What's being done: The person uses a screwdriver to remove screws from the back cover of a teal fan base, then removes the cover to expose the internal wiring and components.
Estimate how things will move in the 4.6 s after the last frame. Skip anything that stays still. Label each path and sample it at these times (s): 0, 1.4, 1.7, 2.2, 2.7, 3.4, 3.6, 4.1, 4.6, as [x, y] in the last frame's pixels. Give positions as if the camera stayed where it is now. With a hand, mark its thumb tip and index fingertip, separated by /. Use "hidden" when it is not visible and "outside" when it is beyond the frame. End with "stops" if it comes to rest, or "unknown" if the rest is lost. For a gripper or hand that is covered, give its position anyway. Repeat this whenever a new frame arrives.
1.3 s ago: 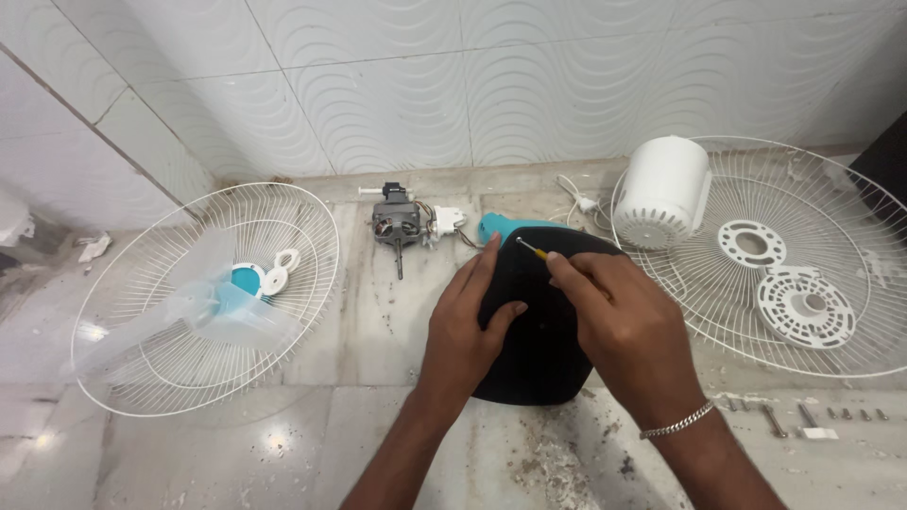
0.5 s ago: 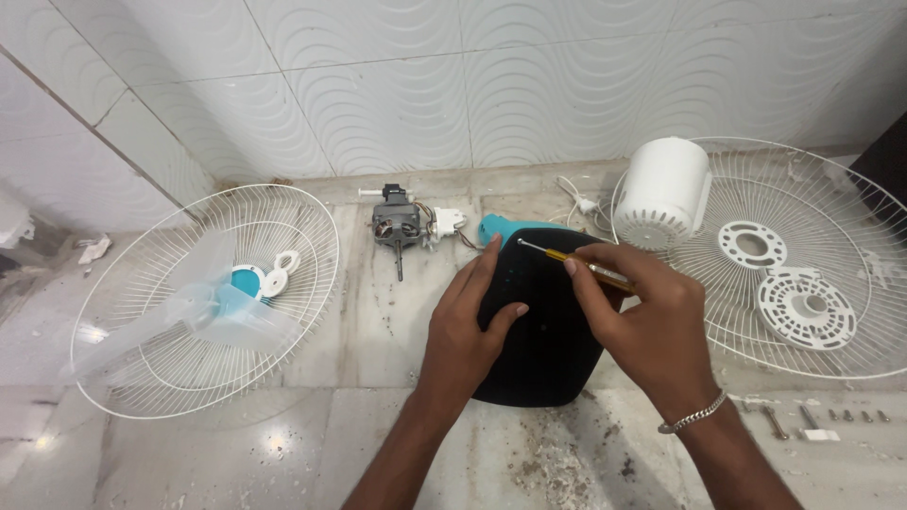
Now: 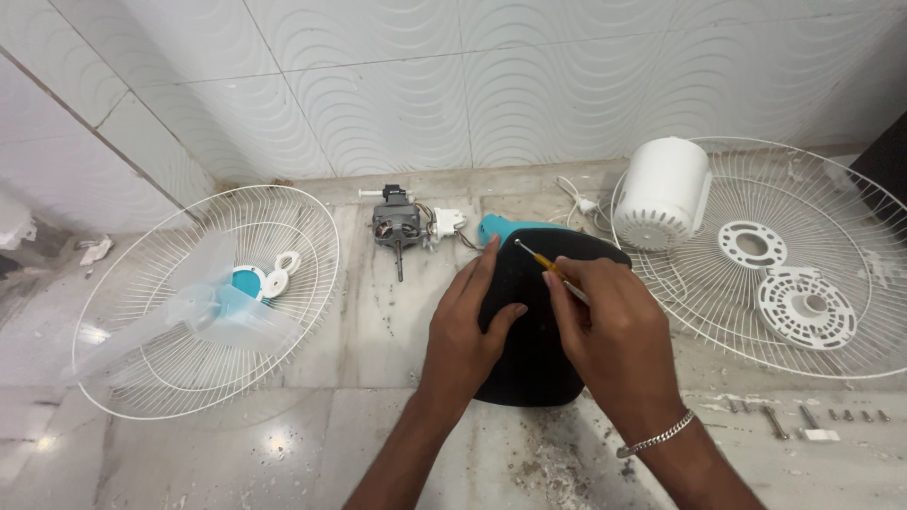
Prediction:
yellow-handled screwdriver: [560, 275] [575, 272] [564, 275] [600, 257] [594, 259] [573, 268] [573, 268] [552, 266] [689, 218]
right hand: [552, 281]/[563, 267] [563, 274]/[570, 263] [552, 280]/[562, 258] [589, 267]/[594, 247] [582, 266]/[589, 248] [562, 274]/[569, 257] [563, 274]/[567, 257] [558, 288]/[555, 261] [685, 213]/[686, 205]

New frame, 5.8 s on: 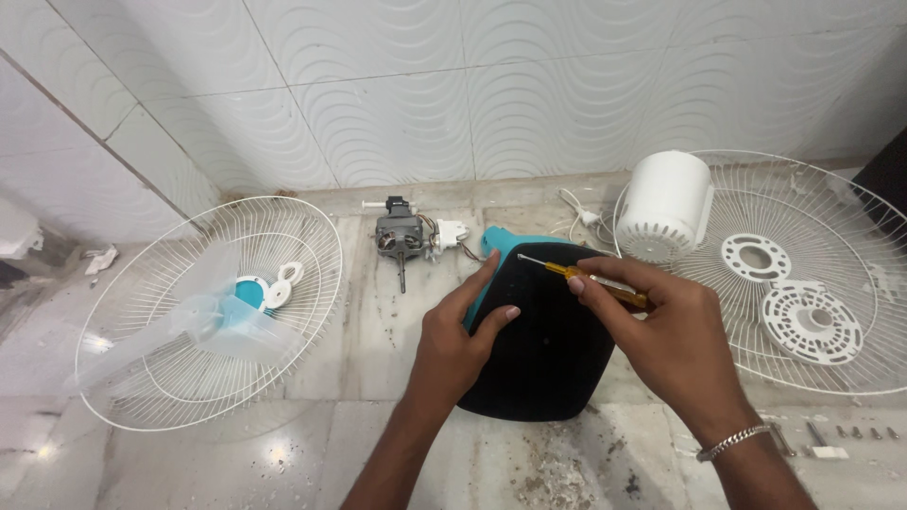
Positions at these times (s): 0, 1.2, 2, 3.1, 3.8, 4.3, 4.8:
yellow-handled screwdriver: [584, 279] [584, 279] [582, 280] [597, 263] [576, 281] [572, 283] [547, 277]
right hand: [581, 292]/[584, 272] [575, 288]/[584, 269] [573, 288]/[582, 271] [596, 281]/[602, 254] [568, 289]/[577, 269] [560, 288]/[573, 269] [563, 298]/[553, 275]

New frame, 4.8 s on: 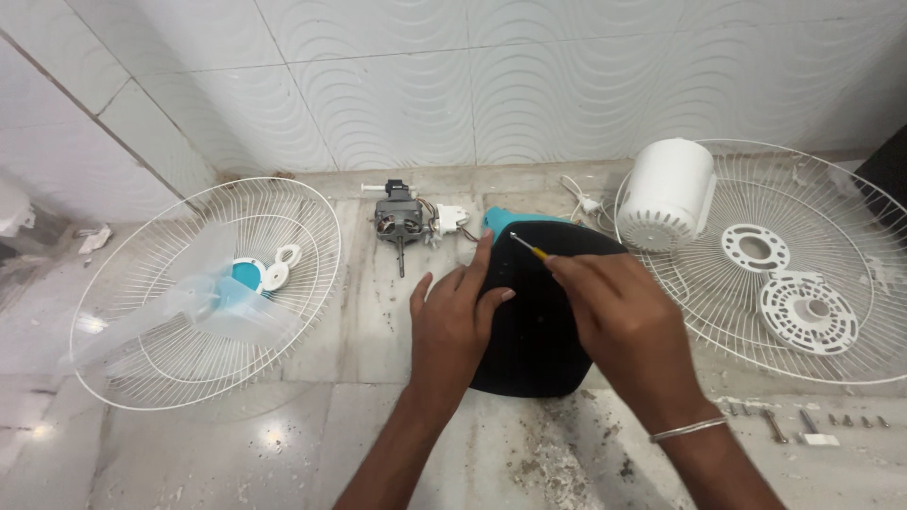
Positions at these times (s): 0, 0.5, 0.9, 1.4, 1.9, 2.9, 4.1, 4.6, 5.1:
yellow-handled screwdriver: [550, 261] [572, 264] [572, 266] [563, 268] [568, 266] [692, 310] [651, 386] stops
right hand: [565, 282]/[556, 259] [569, 275]/[576, 256] [568, 274]/[573, 256] [577, 293]/[547, 259] [565, 280]/[570, 254] [692, 326]/[695, 308] [646, 384]/[656, 380] [612, 313]/[633, 307] [516, 272]/[532, 246]

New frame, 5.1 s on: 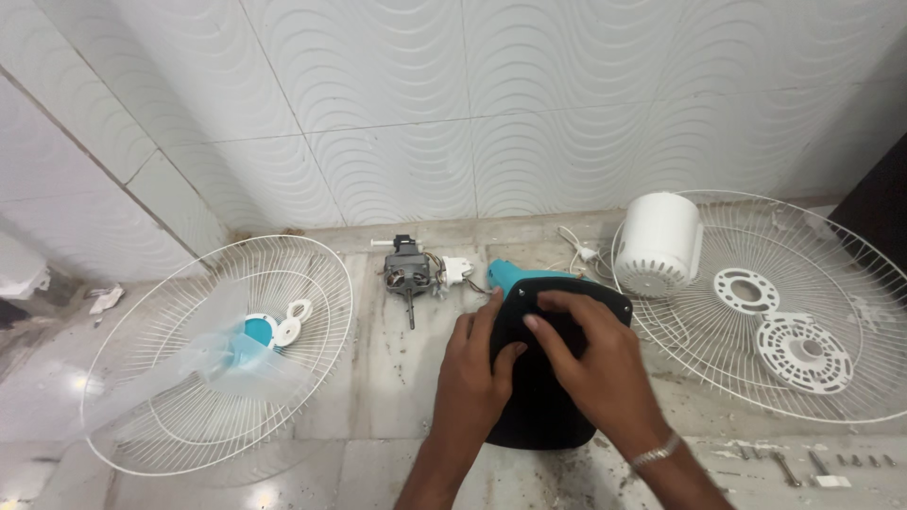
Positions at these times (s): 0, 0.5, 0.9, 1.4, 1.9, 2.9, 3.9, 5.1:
small silver screw: [522, 293] [517, 288] [515, 291] [523, 297] [538, 299] [715, 372] [746, 447] hidden
right hand: [531, 324]/[544, 299] [519, 291]/[531, 301] [519, 294]/[529, 300] [525, 301]/[534, 290] [541, 305]/[550, 287] [720, 390]/[721, 379] [748, 458]/[752, 451] [745, 438]/[751, 432]

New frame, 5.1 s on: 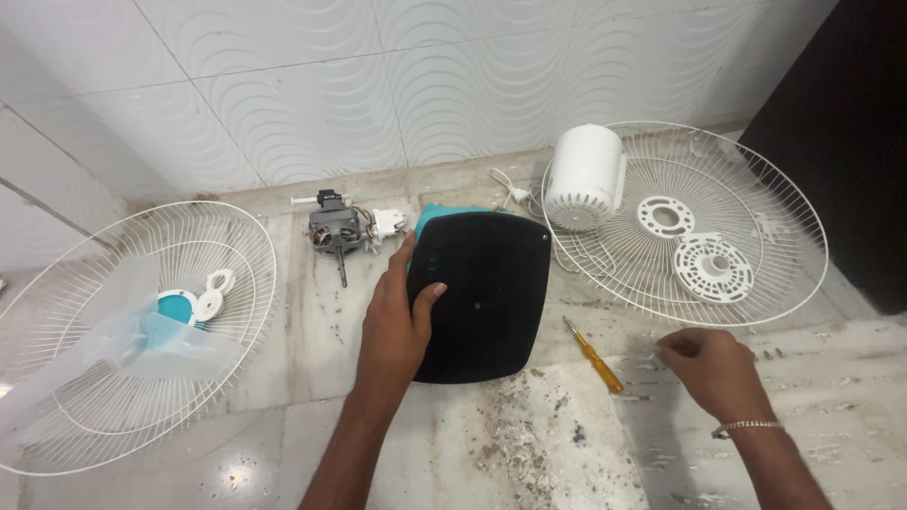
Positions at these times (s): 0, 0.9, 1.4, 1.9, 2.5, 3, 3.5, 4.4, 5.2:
yellow-handled screwdriver: [594, 357] [582, 337] [555, 276] [536, 291] [524, 305] [582, 286] [583, 294] [578, 238] [540, 257]
teal fan base with black cover: [478, 296] [474, 298] [478, 309] [479, 312] [465, 318] [462, 320] [462, 320] [465, 322] [464, 314]
white power cord with plug: [519, 193] [519, 193] [519, 193] [519, 193] [519, 193] [519, 193] [499, 211] [485, 218] [485, 218]
left hand: [439, 281]/[410, 232] [432, 286]/[386, 238] [432, 318]/[400, 253] [441, 325]/[410, 287] [458, 298]/[429, 230] [435, 308]/[420, 240] [432, 307]/[420, 241] [445, 308]/[442, 240] [460, 297]/[435, 233]
right hand: [662, 353]/[667, 347] [585, 356]/[594, 348] [553, 293]/[555, 287] [534, 309]/[543, 298] [523, 321]/[529, 306] [576, 296]/[584, 287] [589, 306]/[592, 299] [577, 258]/[585, 242] [531, 260]/[539, 243]

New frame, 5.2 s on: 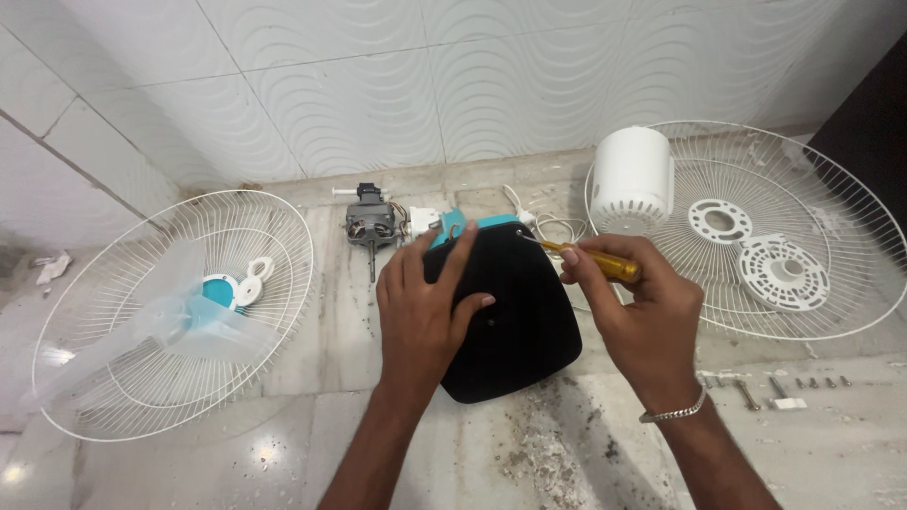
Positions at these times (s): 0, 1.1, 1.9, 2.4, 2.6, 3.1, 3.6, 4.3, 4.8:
yellow-handled screwdriver: [581, 258] [557, 264] [536, 252] [554, 253] [580, 246] [568, 257] [544, 266] [585, 248] [566, 255]
right hand: [570, 260]/[580, 243] [538, 277]/[554, 251] [538, 280]/[544, 260] [560, 270]/[559, 244] [566, 255]/[579, 237] [555, 259]/[565, 240] [534, 278]/[546, 256] [570, 250]/[577, 237] [557, 258]/[561, 243]

